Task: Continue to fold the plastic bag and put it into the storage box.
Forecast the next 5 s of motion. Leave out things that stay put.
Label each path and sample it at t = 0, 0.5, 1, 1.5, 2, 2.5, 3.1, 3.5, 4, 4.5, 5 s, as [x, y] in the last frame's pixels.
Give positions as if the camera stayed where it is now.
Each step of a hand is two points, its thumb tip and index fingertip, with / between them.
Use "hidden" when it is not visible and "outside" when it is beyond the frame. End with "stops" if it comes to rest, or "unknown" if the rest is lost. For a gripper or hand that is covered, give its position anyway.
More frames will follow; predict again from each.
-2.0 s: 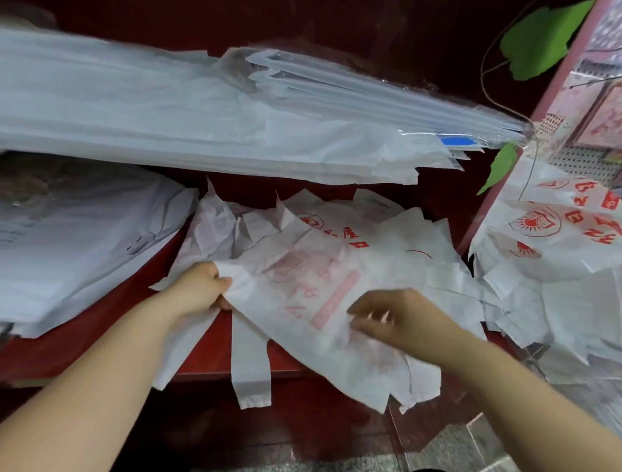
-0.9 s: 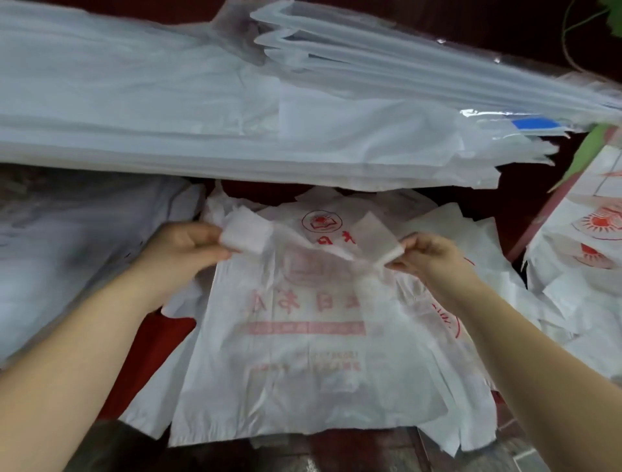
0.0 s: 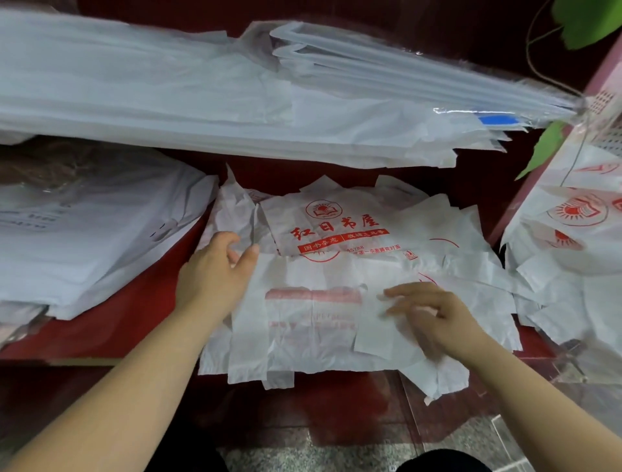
white plastic bag with red print: [316, 313] [314, 314] [300, 307] [304, 306] [306, 308] [304, 310] [300, 303] [323, 333] [332, 307] [330, 299] [339, 298]
left hand: [253, 238]/[240, 230] [232, 227]/[214, 234] [222, 236]/[217, 225] [274, 260]/[275, 233] [272, 262]/[273, 235] [228, 395]/[245, 295] [196, 343]/[221, 313] [258, 382]/[277, 333] [258, 289]/[243, 317] [261, 266]/[245, 297] [318, 287]/[318, 255]
right hand: [408, 308]/[384, 316] [381, 244]/[384, 262] [378, 255]/[398, 273] [332, 251]/[336, 222] [341, 269]/[352, 246] [367, 385]/[363, 308] [381, 349]/[370, 339] [419, 356]/[408, 361] [420, 291]/[431, 316] [409, 272]/[412, 288] [405, 272]/[411, 289]

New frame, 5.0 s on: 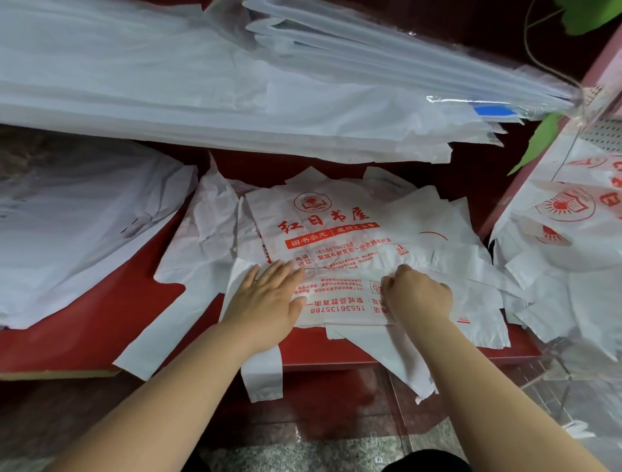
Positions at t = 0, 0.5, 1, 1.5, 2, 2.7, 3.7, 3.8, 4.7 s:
white plastic bag with red print: [326, 297] [316, 299] [311, 298] [310, 291] [342, 317] [344, 305] [339, 295] [340, 293] [332, 294]
left hand: [303, 286]/[304, 252] [303, 288]/[303, 254] [267, 269]/[273, 246] [282, 296]/[277, 288] [319, 373]/[336, 324] [322, 353]/[316, 339] [361, 349]/[345, 314] [352, 396]/[346, 295] [306, 291]/[298, 259]
right hand: [394, 269]/[399, 287] [327, 284]/[337, 257] [371, 326]/[366, 316] [386, 283]/[374, 278] [377, 365]/[360, 327] [369, 359]/[360, 350] [358, 344]/[352, 338] [351, 370]/[354, 336] [352, 292]/[360, 277]

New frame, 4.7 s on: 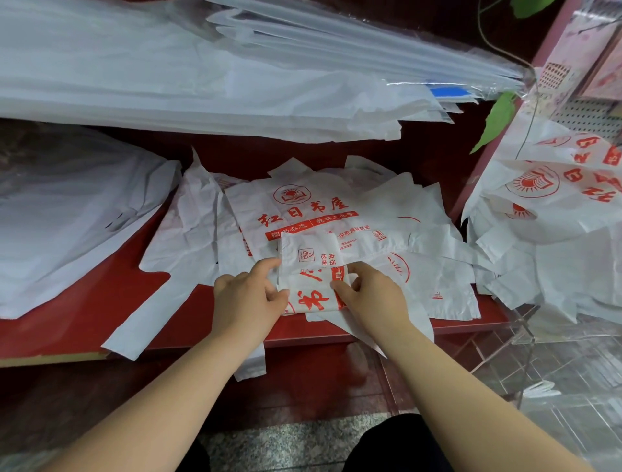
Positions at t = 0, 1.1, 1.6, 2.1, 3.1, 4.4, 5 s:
white plastic bag with red print: [311, 275] [311, 263] [307, 260] [305, 251] [547, 403] [528, 395] [537, 398]
left hand: [285, 273]/[277, 244] [283, 256]/[286, 255] [301, 251]/[276, 218] [299, 244]/[300, 204] [548, 376]/[542, 368] [519, 394]/[524, 329] [412, 341]/[403, 329]
right hand: [330, 272]/[338, 259] [339, 265]/[335, 261] [328, 247]/[335, 235] [308, 255]/[308, 211] [554, 373]/[539, 364] [546, 400]/[505, 366] [522, 338]/[497, 323]

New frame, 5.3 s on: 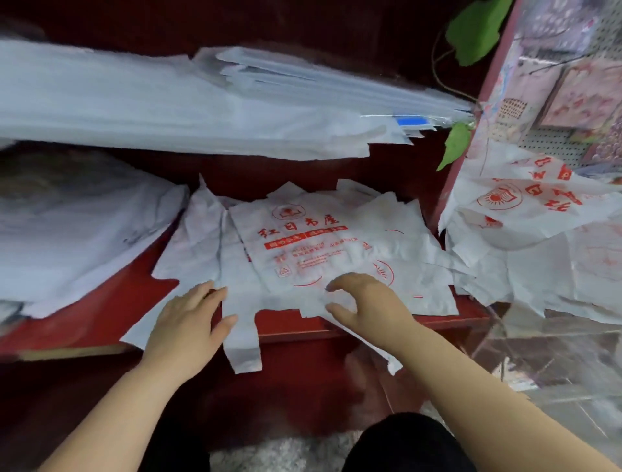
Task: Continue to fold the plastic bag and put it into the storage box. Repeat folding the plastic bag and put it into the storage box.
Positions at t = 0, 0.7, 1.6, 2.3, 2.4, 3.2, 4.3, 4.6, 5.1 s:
white plastic bag with red print: [301, 234] [297, 230] [309, 297] [285, 297] [283, 285] [278, 306] [273, 328] [272, 326] [280, 285]
left hand: [233, 303]/[226, 272] [206, 306]/[221, 270] [226, 240]/[207, 235] [220, 219]/[221, 190] [212, 211]/[211, 169] [215, 245]/[234, 205] [196, 253]/[204, 254] [219, 264]/[212, 263] [244, 234]/[237, 226]
right hand: [322, 299]/[320, 276] [283, 266]/[288, 275] [336, 231]/[341, 224] [327, 217]/[324, 213] [334, 205]/[335, 199] [339, 234]/[314, 213] [335, 276]/[335, 264] [333, 262]/[335, 262] [327, 237]/[335, 215]

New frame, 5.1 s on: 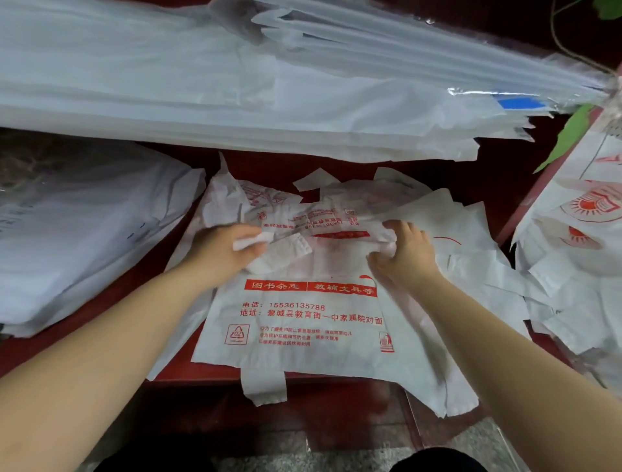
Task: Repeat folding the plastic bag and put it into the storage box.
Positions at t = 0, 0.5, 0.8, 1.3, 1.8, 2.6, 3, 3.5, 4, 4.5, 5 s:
white plastic bag with red print: [309, 297] [307, 305] [307, 308] [308, 306] [299, 303] [305, 307] [311, 310] [314, 323] [315, 320] [313, 295] [306, 294]
left hand: [271, 240]/[262, 226] [256, 270]/[255, 234] [212, 341]/[241, 296] [274, 255]/[281, 229] [284, 263]/[286, 233] [271, 261]/[250, 233] [278, 338]/[254, 268] [211, 377]/[241, 350] [235, 329]/[228, 344] [233, 270]/[210, 299] [225, 258]/[207, 269]
right hand: [370, 246]/[380, 218] [359, 331]/[359, 293] [360, 324]/[357, 289] [367, 316]/[358, 318] [299, 270]/[307, 243] [338, 265]/[365, 244] [376, 329]/[383, 277] [414, 374]/[391, 341] [423, 334]/[435, 361] [409, 269]/[409, 288] [396, 267]/[404, 273]

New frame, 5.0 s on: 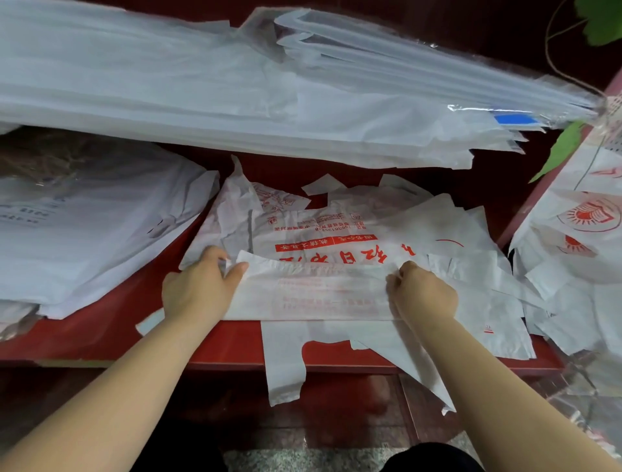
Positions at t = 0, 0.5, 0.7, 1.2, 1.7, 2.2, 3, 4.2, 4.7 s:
white plastic bag with red print: [313, 290] [323, 292] [303, 294] [326, 293] [309, 292] [316, 293] [297, 294] [336, 306] [337, 297]
left hand: [239, 254]/[221, 264] [286, 283]/[278, 251] [286, 283]/[281, 252] [287, 279]/[273, 243] [254, 275]/[229, 240] [268, 271]/[282, 236] [271, 277]/[273, 254] [297, 347]/[315, 344] [311, 311]/[304, 286]
right hand: [398, 268]/[406, 275] [393, 264]/[404, 259] [313, 285]/[311, 257] [367, 284]/[371, 258] [366, 283]/[369, 258] [366, 285]/[367, 260] [361, 316]/[349, 310] [358, 355]/[350, 349] [367, 321]/[368, 298]

